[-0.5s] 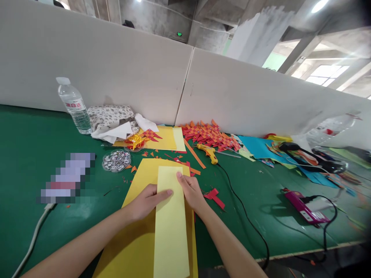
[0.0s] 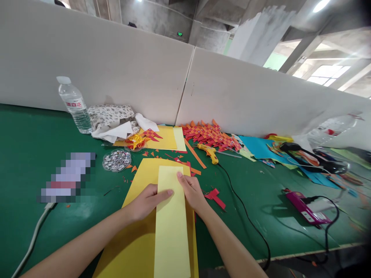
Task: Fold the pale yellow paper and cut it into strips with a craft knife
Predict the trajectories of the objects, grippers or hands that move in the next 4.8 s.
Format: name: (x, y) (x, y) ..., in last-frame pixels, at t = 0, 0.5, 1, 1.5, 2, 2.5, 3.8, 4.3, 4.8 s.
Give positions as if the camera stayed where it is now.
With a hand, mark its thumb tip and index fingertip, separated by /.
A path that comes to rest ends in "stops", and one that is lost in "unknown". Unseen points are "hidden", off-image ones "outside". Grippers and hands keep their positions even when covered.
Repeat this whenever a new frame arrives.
pale yellow folded paper: (171, 214) (170, 217) (174, 218) (172, 201) (169, 185) (153, 173) (168, 192) (166, 192) (167, 195)
left hand: (175, 191)/(175, 202) (170, 182)/(174, 193) (169, 179)/(171, 192) (173, 190)/(171, 200) (171, 186)/(174, 182) (157, 170)/(160, 171) (176, 190)/(180, 193) (174, 186)/(174, 197) (177, 190)/(176, 200)
right hand: (178, 173)/(188, 187) (178, 173)/(188, 187) (175, 176)/(185, 190) (178, 172)/(187, 185) (175, 175)/(185, 187) (165, 190)/(165, 186) (175, 176)/(178, 168) (174, 178)/(179, 169) (173, 179)/(180, 170)

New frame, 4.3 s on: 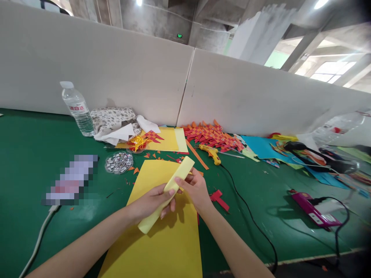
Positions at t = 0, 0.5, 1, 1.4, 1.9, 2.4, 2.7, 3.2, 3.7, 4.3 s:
right hand: (175, 179)/(180, 171) (174, 181)/(181, 172) (172, 183)/(180, 169) (173, 182)/(181, 169) (181, 174)/(187, 168) (181, 175)/(187, 168) (183, 172)/(188, 168) (188, 167)/(189, 174) (187, 167)/(185, 171) (189, 166)/(190, 168)

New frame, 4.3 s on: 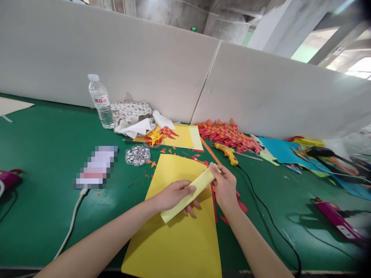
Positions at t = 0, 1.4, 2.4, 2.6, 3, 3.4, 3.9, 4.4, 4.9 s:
pale yellow folded paper: (189, 193) (214, 170) (214, 170) (214, 170) (212, 171) (212, 172) (213, 170) (212, 171) (209, 171)
left hand: (198, 185)/(196, 194) (188, 173)/(187, 170) (190, 179)/(193, 178) (189, 179)/(192, 181) (190, 180)/(189, 185) (191, 182)/(191, 188) (195, 187)/(192, 185) (195, 189)/(192, 187) (195, 187)/(187, 195)
right hand: (211, 165)/(210, 167) (206, 168)/(208, 166) (199, 175)/(203, 167) (198, 175)/(203, 167) (197, 178)/(200, 169) (196, 179)/(199, 170) (199, 175)/(203, 168) (198, 177)/(201, 170) (194, 179)/(197, 171)

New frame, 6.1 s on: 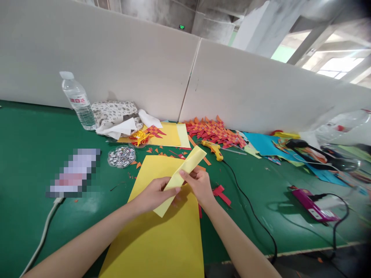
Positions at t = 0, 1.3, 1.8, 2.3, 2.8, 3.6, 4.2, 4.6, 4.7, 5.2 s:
pale yellow folded paper: (181, 178) (171, 206) (170, 218) (170, 220) (170, 215) (190, 173) (197, 162) (200, 165) (203, 164) (190, 173)
left hand: (182, 189)/(180, 196) (184, 191)/(182, 202) (187, 200)/(185, 212) (185, 195)/(185, 212) (187, 197)/(183, 206) (181, 186)/(178, 194) (178, 180)/(177, 186) (180, 182)/(178, 189) (180, 183)/(180, 189) (183, 198)/(182, 201)
right hand: (180, 172)/(181, 171) (179, 174)/(185, 190) (184, 170)/(192, 188) (179, 175)/(192, 190) (178, 176)/(189, 190) (188, 167)/(193, 183) (185, 169)/(192, 189) (182, 172)/(187, 190) (188, 168)/(193, 187) (186, 170)/(191, 191)

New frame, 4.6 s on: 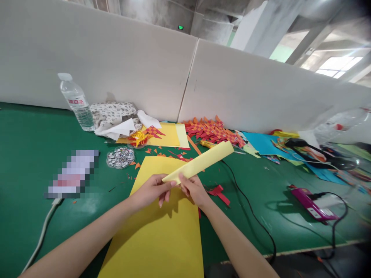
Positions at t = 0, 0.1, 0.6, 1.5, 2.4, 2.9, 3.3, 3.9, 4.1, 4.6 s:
pale yellow folded paper: (198, 164) (201, 164) (188, 173) (188, 183) (186, 178) (181, 175) (173, 196) (168, 196) (166, 193) (164, 195)
left hand: (178, 182)/(177, 189) (178, 183)/(178, 189) (181, 198)/(181, 202) (182, 198)/(173, 207) (174, 188)/(182, 180) (174, 177)/(177, 180) (179, 182)/(177, 191) (178, 185)/(178, 188) (184, 193)/(179, 190) (177, 184)/(182, 196)
right hand: (180, 172)/(186, 190) (186, 168)/(191, 187) (184, 171)/(189, 191) (204, 162)/(204, 179) (214, 159)/(205, 166) (189, 165)/(184, 163) (175, 177)/(171, 169) (180, 175)/(176, 167) (180, 174)/(177, 168) (188, 167)/(186, 174)

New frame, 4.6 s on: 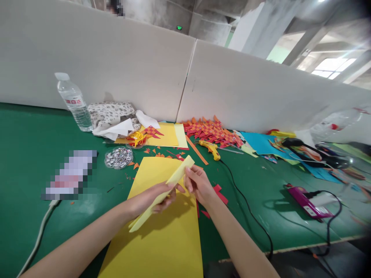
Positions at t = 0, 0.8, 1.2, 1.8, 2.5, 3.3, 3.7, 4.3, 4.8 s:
pale yellow folded paper: (163, 195) (170, 172) (170, 176) (171, 175) (174, 179) (177, 189) (175, 183) (178, 177) (174, 176)
left hand: (176, 184)/(180, 195) (161, 176)/(168, 171) (167, 182)/(167, 182) (167, 181)/(166, 183) (169, 178)/(170, 181) (167, 200)/(174, 202) (175, 190)/(169, 190) (175, 182)/(170, 189) (168, 182)/(164, 181)
right hand: (186, 166)/(184, 173) (182, 177)/(180, 164) (176, 180)/(180, 172) (172, 178)/(173, 172) (175, 179)/(174, 174) (185, 185)/(176, 185) (181, 181)/(174, 179) (177, 180)/(175, 172) (175, 179)/(175, 172)

